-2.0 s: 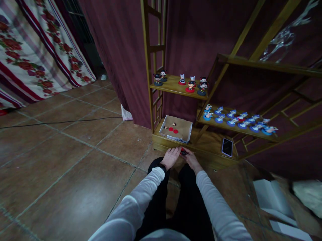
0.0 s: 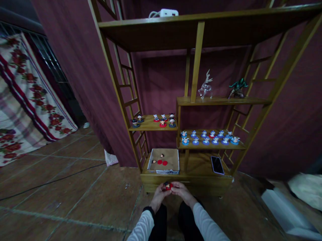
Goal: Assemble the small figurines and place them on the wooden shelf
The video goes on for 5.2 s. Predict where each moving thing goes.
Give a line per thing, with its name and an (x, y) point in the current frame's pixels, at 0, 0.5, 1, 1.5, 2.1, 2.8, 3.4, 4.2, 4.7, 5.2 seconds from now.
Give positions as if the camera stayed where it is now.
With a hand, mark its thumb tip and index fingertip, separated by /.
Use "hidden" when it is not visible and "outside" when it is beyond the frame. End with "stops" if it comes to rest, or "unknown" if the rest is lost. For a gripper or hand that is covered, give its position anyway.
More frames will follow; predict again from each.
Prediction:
small black-haired figurine on red base: (169, 185) (165, 184) (147, 124) (147, 120) stops
left hand: (173, 192)/(170, 187) (170, 188)/(167, 184) (151, 127)/(147, 125) (150, 122)/(147, 119) (150, 121)/(146, 118) (150, 121)/(145, 116) (151, 121)/(143, 115) (151, 121)/(143, 114) (158, 161)/(157, 152) unknown
right hand: (172, 189)/(171, 185) (173, 187)/(171, 184) (173, 188)/(172, 185) (175, 186)/(174, 183) (175, 186)/(173, 183) (176, 185)/(174, 182) (176, 185)/(174, 182) (176, 184)/(174, 182) (174, 185)/(173, 183) (175, 179)/(174, 179)

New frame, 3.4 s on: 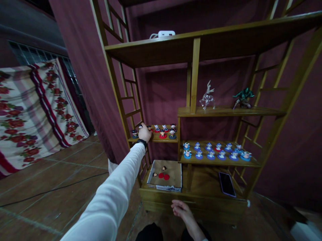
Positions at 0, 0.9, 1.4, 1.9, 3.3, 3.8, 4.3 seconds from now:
round red figurine base: (167, 177) (167, 177) (167, 177) (167, 177) (159, 173) (151, 172) (154, 173)
left hand: (152, 132)/(144, 126) (151, 132)/(144, 125) (156, 176)/(156, 166) unknown
right hand: (175, 207)/(173, 203) (175, 207)/(173, 203) (174, 208)/(173, 204) (176, 200)/(174, 198) (161, 171)/(159, 172) (161, 168)/(160, 167) (163, 169)/(163, 168)

